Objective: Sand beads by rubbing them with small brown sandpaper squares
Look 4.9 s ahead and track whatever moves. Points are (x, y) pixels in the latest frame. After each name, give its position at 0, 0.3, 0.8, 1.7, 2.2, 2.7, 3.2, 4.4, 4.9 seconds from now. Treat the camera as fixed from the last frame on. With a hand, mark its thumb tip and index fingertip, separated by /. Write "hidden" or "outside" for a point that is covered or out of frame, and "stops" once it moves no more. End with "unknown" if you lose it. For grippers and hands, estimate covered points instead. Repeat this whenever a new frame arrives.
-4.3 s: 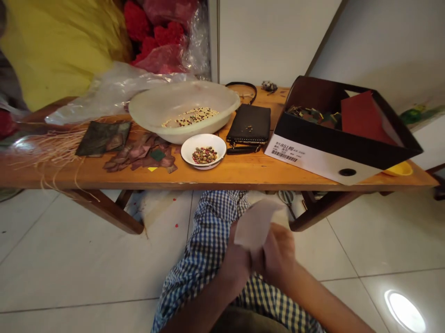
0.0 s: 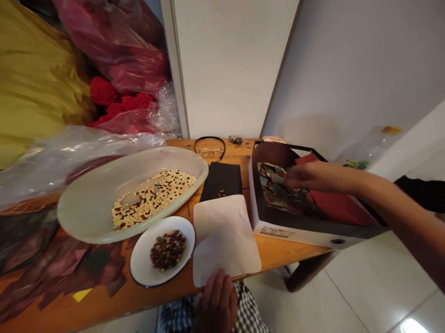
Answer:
right hand: (294, 190)/(288, 187) (274, 186)/(264, 177) (273, 174)/(264, 168) (284, 183)/(280, 184) (287, 186)/(291, 189) (291, 186)/(295, 193) (290, 177)/(286, 179) (310, 188)/(307, 188) (271, 169)/(272, 168)

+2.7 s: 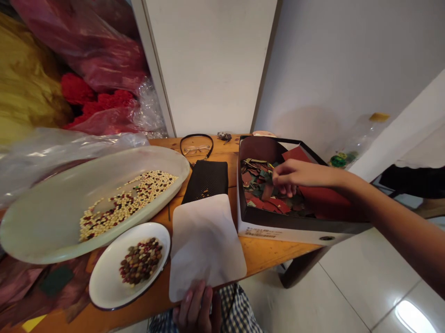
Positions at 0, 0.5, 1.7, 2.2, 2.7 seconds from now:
right hand: (277, 182)/(281, 188) (277, 171)/(273, 174) (294, 183)/(292, 182) (259, 164)/(259, 163) (257, 148)/(258, 150)

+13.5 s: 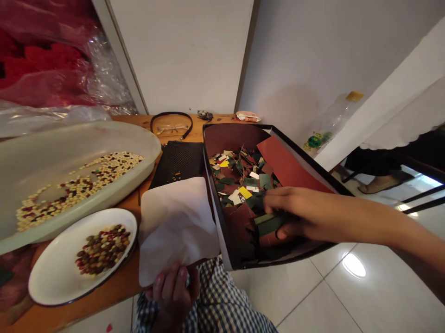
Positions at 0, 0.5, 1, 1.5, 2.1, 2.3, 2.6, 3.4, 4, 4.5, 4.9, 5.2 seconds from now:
stack of brown sandpaper squares: hidden hidden hidden hidden hidden hidden hidden (271, 236) (271, 239) (281, 221) (322, 219) (321, 211)
right hand: (285, 229)/(280, 226) (283, 213)/(278, 217) (286, 214)/(282, 212) (280, 231)/(270, 212) (283, 232)/(275, 221) (282, 229)/(273, 223) (278, 227)/(275, 221) (281, 237)/(279, 236) (280, 239)/(280, 243) (289, 223)/(292, 222) (319, 227)/(335, 241) (314, 216)/(335, 225)

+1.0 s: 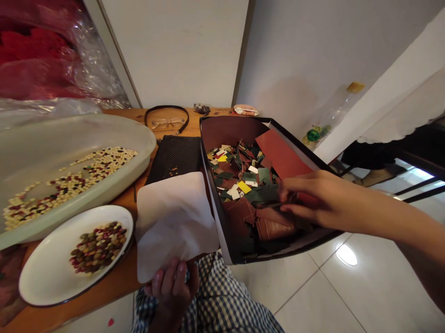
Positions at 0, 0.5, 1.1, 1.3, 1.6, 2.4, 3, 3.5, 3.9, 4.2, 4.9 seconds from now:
black and white shoebox of sandpaper scraps: (267, 189) (267, 189) (267, 189) (267, 189) (267, 189) (267, 189) (267, 189) (267, 189) (269, 191) (268, 191) (258, 175)
stack of brown sandpaper squares: hidden hidden hidden hidden hidden (271, 229) (271, 233) (281, 214) (324, 212) (323, 204) (308, 175)
right hand: (287, 208)/(282, 206) (280, 224)/(270, 206) (283, 226)/(274, 215) (282, 222)/(273, 217) (278, 221)/(275, 214) (281, 230)/(279, 230) (280, 233)/(280, 237) (289, 216)/(292, 216) (320, 219)/(336, 234) (315, 209)/(337, 218) (305, 183)/(319, 188)

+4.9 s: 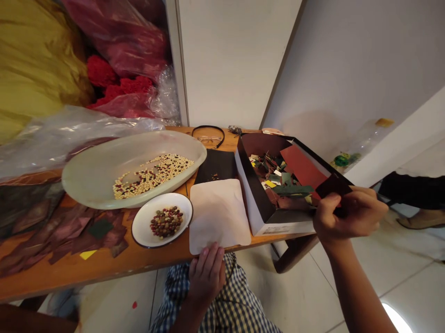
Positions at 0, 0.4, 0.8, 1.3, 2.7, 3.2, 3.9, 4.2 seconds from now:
black and white shoebox of sandpaper scraps: (291, 185) (288, 172) (284, 167) stops
stack of brown sandpaper squares: (334, 189) (316, 168) (258, 221) (230, 257) (186, 250) (174, 255) (176, 259) (187, 267)
small brown sandpaper piece: hidden hidden hidden hidden (204, 240) (230, 213) (226, 217) (224, 220)
small brown sandpaper piece: hidden hidden hidden hidden (195, 235) (187, 235) (203, 225) (196, 232)
left hand: (219, 257)/(222, 248) (220, 257)/(221, 248) (224, 286)/(220, 259) (231, 251)/(240, 244) (199, 242)/(199, 233) (191, 242)/(189, 241) (186, 244)/(199, 244) (172, 249)/(191, 240)
right hand: (331, 196)/(343, 199) (313, 170)/(321, 171) (267, 214)/(269, 219) (238, 248)/(231, 237) (210, 234)/(204, 239) (234, 207)/(232, 203) (211, 207)/(208, 209) (203, 279)/(205, 256)

